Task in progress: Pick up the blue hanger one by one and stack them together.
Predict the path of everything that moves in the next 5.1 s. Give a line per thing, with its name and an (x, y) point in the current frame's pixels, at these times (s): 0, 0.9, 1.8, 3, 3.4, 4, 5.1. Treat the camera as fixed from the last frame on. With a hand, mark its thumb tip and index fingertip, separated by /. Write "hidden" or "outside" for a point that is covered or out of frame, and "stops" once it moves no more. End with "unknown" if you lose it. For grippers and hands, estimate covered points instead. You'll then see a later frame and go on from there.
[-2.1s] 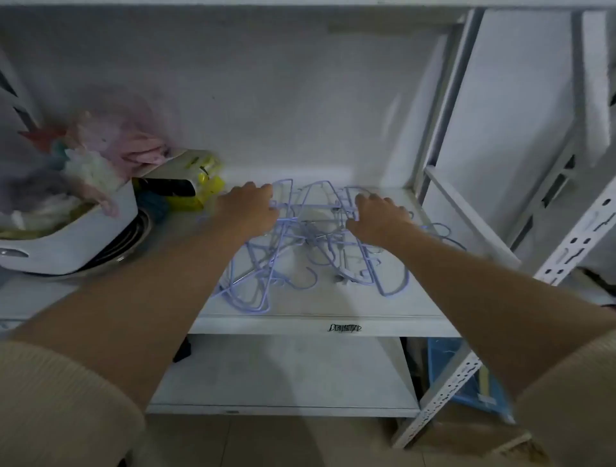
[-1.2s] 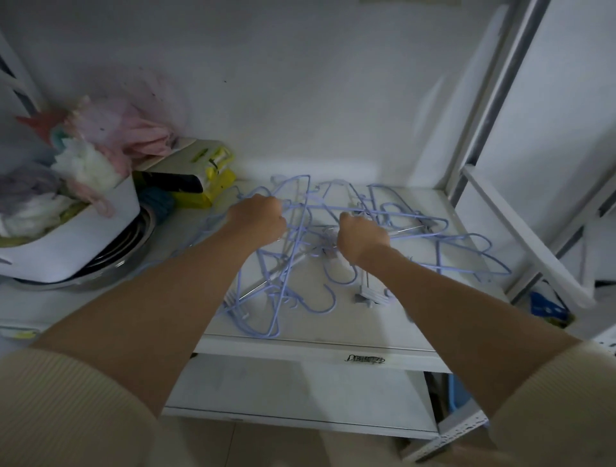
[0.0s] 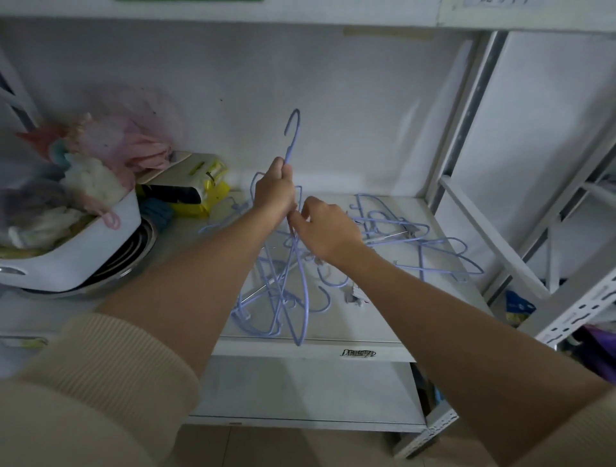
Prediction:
blue hanger: (284, 241) (198, 253) (180, 262) hidden hidden hidden hidden
bunch of blue hangers: hidden hidden hidden (259, 243) (253, 244) (249, 245) (280, 240)
blue hanger: (279, 267) (279, 267) (288, 268) (271, 249) hidden hidden hidden
blue hanger: hidden hidden hidden hidden (375, 228) (349, 229) (298, 225)
left hand: (285, 167)/(287, 179) (212, 175)/(217, 180) (179, 176)/(189, 181) (262, 166)/(263, 170) (253, 181)/(268, 182) (249, 181)/(260, 185) (289, 177)/(300, 168)
right hand: (293, 207)/(305, 218) (299, 234)/(299, 227) (239, 245)/(234, 240) (263, 168)/(244, 158) (328, 225)/(317, 226) (345, 249)/(343, 247) (304, 192)/(287, 172)

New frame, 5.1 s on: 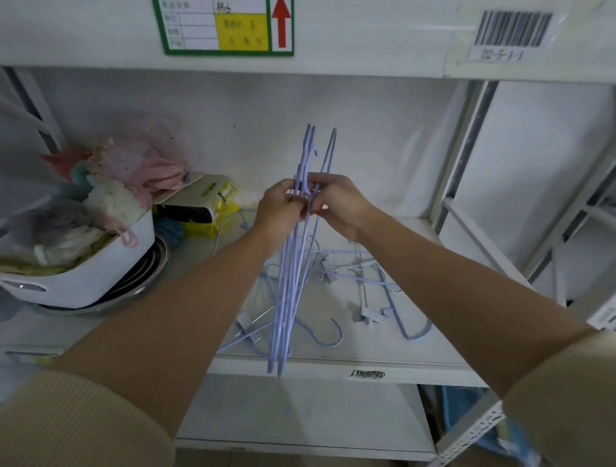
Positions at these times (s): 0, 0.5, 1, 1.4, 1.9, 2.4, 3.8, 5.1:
bunch of blue hangers: (292, 260) (309, 260) (327, 271) (309, 263) (293, 262) (267, 256) (208, 265) (205, 274)
blue hanger: (310, 246) (327, 261) (339, 273) hidden hidden hidden hidden hidden
blue hanger: (282, 299) (282, 299) (282, 299) (282, 299) (282, 299) (282, 299) (259, 284) (274, 274)
left hand: (301, 199)/(311, 192) (302, 202)/(315, 195) (317, 216)/(330, 205) (308, 208)/(313, 204) (300, 208)/(307, 204) (273, 202)/(284, 200) (212, 201)/(222, 197) (219, 206)/(231, 201)
right hand: (315, 214)/(299, 195) (318, 205)/(305, 204) (320, 194)/(303, 207) (377, 210)/(370, 219) (406, 255)/(404, 256) (372, 255)/(373, 254) (309, 272)/(284, 259) (307, 268)/(307, 275)

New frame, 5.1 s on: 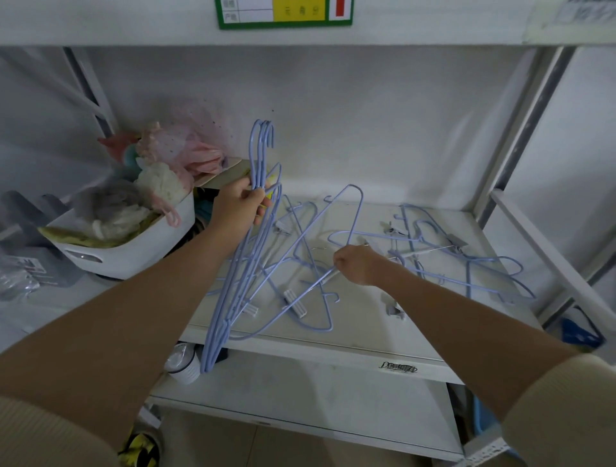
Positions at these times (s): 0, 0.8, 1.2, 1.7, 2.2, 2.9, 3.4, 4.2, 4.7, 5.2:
bunch of blue hangers: (243, 255) (243, 258) (242, 252) (270, 254) (299, 260) (355, 259) (323, 271) (321, 257) (317, 252) (321, 246)
blue hanger: (308, 260) (299, 261) (308, 251) (346, 246) (328, 250) (378, 259) (335, 270) hidden hidden hidden
blue hanger: (433, 260) (433, 260) (433, 260) (433, 260) (433, 260) (433, 260) (433, 260) (433, 260) (433, 260) (421, 241)
left hand: (258, 189)/(270, 184) (261, 192)/(272, 187) (261, 186)/(272, 181) (285, 182)/(294, 183) (319, 194)/(329, 193) (341, 205)/(338, 201) (348, 201)/(345, 207) (341, 192)/(343, 190) (329, 190)/(336, 192) (333, 186)/(338, 189)
right hand: (341, 256)/(340, 263) (331, 262)/(325, 270) (348, 247)/(344, 244) (371, 194)/(364, 194) (365, 185)/(374, 189) (346, 186)/(342, 175) (349, 171)/(354, 144) (372, 170)/(360, 170) (454, 239)/(448, 235) (443, 258)/(451, 249)

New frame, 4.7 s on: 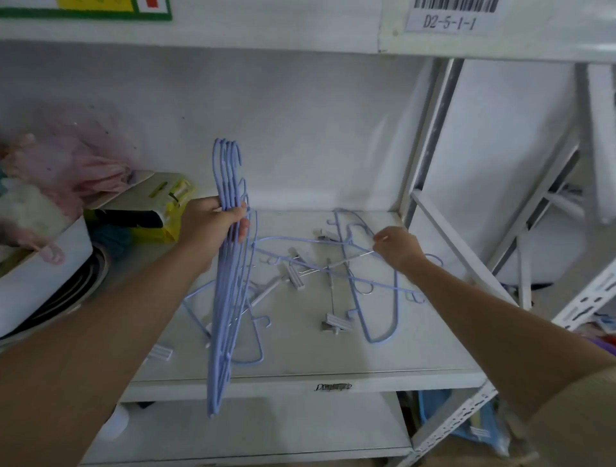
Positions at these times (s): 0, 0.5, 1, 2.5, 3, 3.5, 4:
bunch of blue hangers: (231, 279) (238, 270) (239, 274) (215, 267) (210, 268) (227, 280) (252, 287)
blue hanger: (346, 262) (340, 254) (343, 258) (319, 242) (306, 244) (376, 255) (385, 276)
metal clip hanger: (339, 263) (339, 263) (330, 265) (321, 240) (313, 246) (326, 269) (346, 316)
left hand: (240, 208)/(246, 210) (247, 202)/(251, 205) (245, 211)/(251, 213) (217, 188)/(225, 190) (207, 183)/(212, 183) (226, 196)/(230, 197) (257, 203)/(262, 202)
right hand: (378, 245)/(373, 241) (372, 262)/(380, 252) (365, 260)/(363, 260) (352, 215)/(337, 209) (349, 179)/(332, 208) (377, 216)/(386, 226) (390, 232)/(372, 225)

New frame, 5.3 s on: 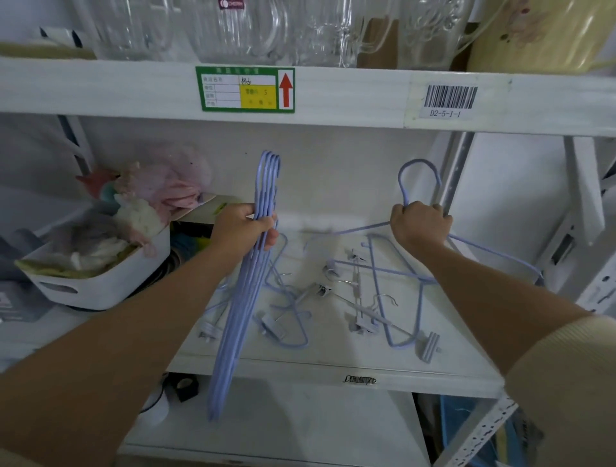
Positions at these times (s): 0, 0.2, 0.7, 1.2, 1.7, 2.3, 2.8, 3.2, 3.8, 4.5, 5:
bunch of blue hangers: (247, 284) (250, 288) (273, 286) (289, 296) (290, 298) (290, 295) (314, 279) (321, 287) (324, 288) (309, 288) (305, 289)
blue hanger: (424, 250) (403, 259) (330, 270) (303, 289) (307, 298) (303, 295) hidden hidden hidden hidden hidden
blue hanger: (398, 286) (398, 286) (398, 286) (398, 286) (398, 286) (398, 286) (398, 286) (398, 286) (397, 284) (375, 235) (345, 232)
left hand: (270, 218)/(273, 217) (269, 220)/(272, 219) (288, 224)/(291, 222) (291, 237)/(295, 236) (289, 237)/(296, 228) (297, 236)/(298, 235) (318, 227)/(321, 222) (325, 236)/(328, 233) (328, 241)/(330, 236) (312, 234)/(315, 232) (305, 232)/(311, 229)
right hand: (405, 205)/(407, 222) (396, 229)/(393, 230) (337, 208)/(326, 204) (288, 220)/(272, 211) (290, 232)/(273, 221) (297, 217)/(285, 217) (337, 214)/(325, 206) (412, 278)/(417, 278) (415, 302)/(419, 302) (387, 241)/(380, 228) (355, 234)/(345, 222)

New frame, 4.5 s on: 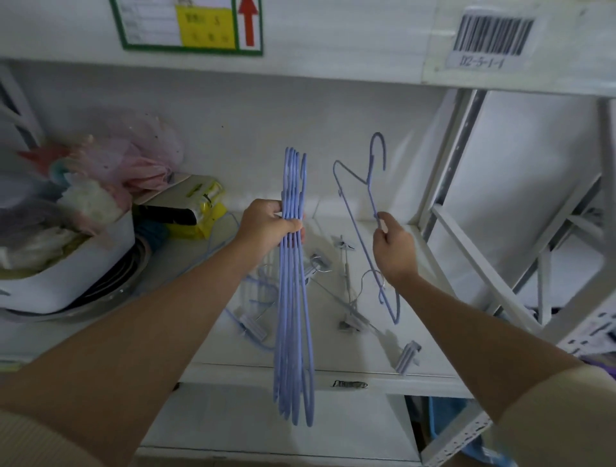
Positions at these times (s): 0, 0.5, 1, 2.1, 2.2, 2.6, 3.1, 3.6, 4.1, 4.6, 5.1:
bunch of blue hangers: (293, 287) (287, 290) (282, 297) (292, 289) (284, 287) (251, 292) (246, 296) (246, 288) (278, 290) (291, 308) (267, 307)
blue hanger: (371, 226) (334, 225) (337, 264) (356, 241) (354, 244) (365, 255) (373, 263) (395, 260) (318, 289) (300, 314) hidden
left hand: (296, 224)/(300, 220) (288, 222)/(294, 218) (283, 229)/(290, 226) (295, 226)/(300, 222) (288, 222)/(293, 218) (254, 220)/(259, 217) (253, 224)/(260, 221) (266, 216)/(270, 216) (298, 221)/(301, 216) (288, 238)/(295, 219) (272, 236)/(280, 219)
right hand: (383, 231)/(375, 215) (347, 223)/(335, 209) (350, 261)/(338, 249) (353, 233)/(355, 230) (353, 226)/(346, 209) (367, 230)/(358, 226) (367, 216)/(387, 242) (379, 193)/(383, 210) (318, 204)/(301, 206) (271, 191)/(267, 214) (248, 194)/(253, 215)

